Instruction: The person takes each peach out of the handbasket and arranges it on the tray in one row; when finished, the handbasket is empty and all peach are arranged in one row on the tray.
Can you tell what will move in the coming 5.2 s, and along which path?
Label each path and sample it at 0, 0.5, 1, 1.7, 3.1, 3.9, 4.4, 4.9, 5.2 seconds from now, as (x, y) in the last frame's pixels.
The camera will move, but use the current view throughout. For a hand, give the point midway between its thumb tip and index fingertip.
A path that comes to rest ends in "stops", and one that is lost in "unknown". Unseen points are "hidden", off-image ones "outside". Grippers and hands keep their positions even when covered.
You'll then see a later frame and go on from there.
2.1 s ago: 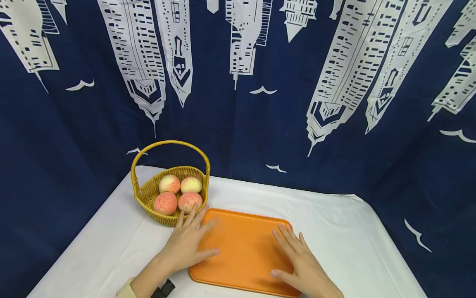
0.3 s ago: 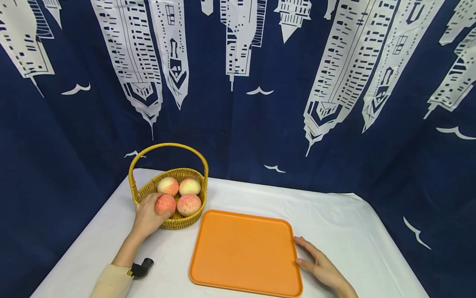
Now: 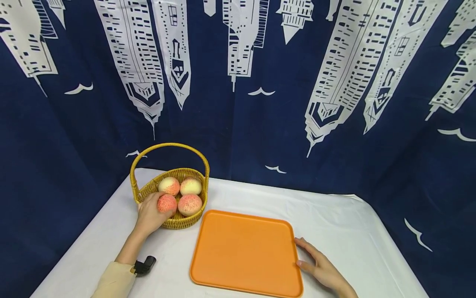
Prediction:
pink speckled peach: (167, 205) (166, 206) (165, 203) (170, 197) (272, 222) (278, 231) (280, 234) (284, 242) (286, 244)
left hand: (173, 202) (173, 202) (172, 199) (178, 193) (282, 220) (287, 226) (290, 230) (296, 240) (297, 243)

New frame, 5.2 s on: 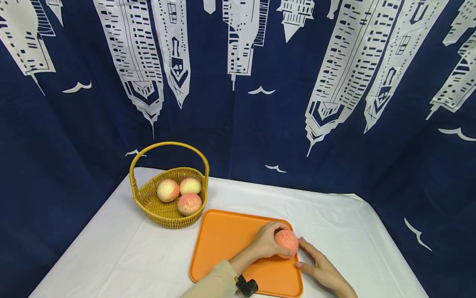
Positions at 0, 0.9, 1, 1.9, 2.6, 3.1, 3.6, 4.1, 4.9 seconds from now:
pink speckled peach: (190, 204) (190, 204) (190, 204) (190, 204) (190, 204) (190, 205) (190, 204) (189, 204) (185, 193)
left hand: (297, 243) (297, 245) (297, 243) (234, 199) (190, 191) (193, 196) (195, 199) (196, 200) (191, 190)

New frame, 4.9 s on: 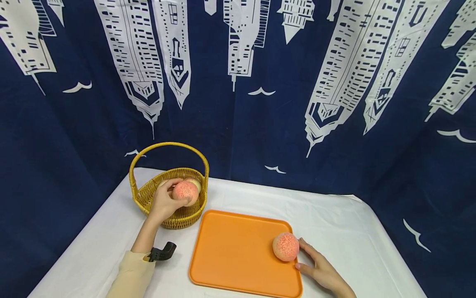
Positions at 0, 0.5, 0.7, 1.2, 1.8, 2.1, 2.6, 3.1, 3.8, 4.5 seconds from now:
pink speckled peach: (185, 194) (203, 196) (222, 206) (258, 230) (260, 238) stops
left hand: (191, 190) (209, 193) (229, 204) (266, 228) (269, 236) stops

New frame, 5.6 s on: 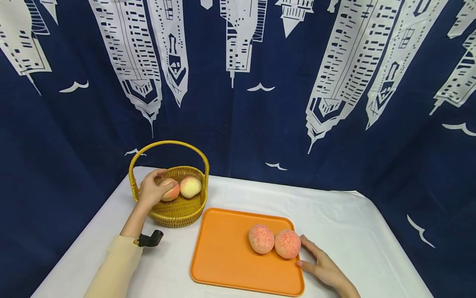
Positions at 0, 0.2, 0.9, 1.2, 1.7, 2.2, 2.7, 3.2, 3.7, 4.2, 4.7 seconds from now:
yellow and pink peach: (169, 190) (169, 190) (169, 190) (169, 190) (172, 187) (192, 196) (224, 215) (236, 229) (237, 233) stops
left hand: (177, 176) (174, 176) (174, 183) (175, 183) (177, 181) (198, 194) (231, 215) (244, 229) (247, 233) stops

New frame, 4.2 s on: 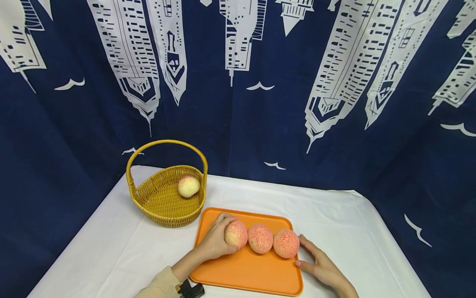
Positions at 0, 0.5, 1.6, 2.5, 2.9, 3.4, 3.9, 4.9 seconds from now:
yellow and pink peach: (189, 186) (189, 186) (189, 186) (189, 186) (189, 186) (189, 185) (187, 185) (201, 214)
left hand: (244, 233) (244, 236) (245, 237) (193, 177) (190, 174) (194, 180) (192, 181) (207, 213)

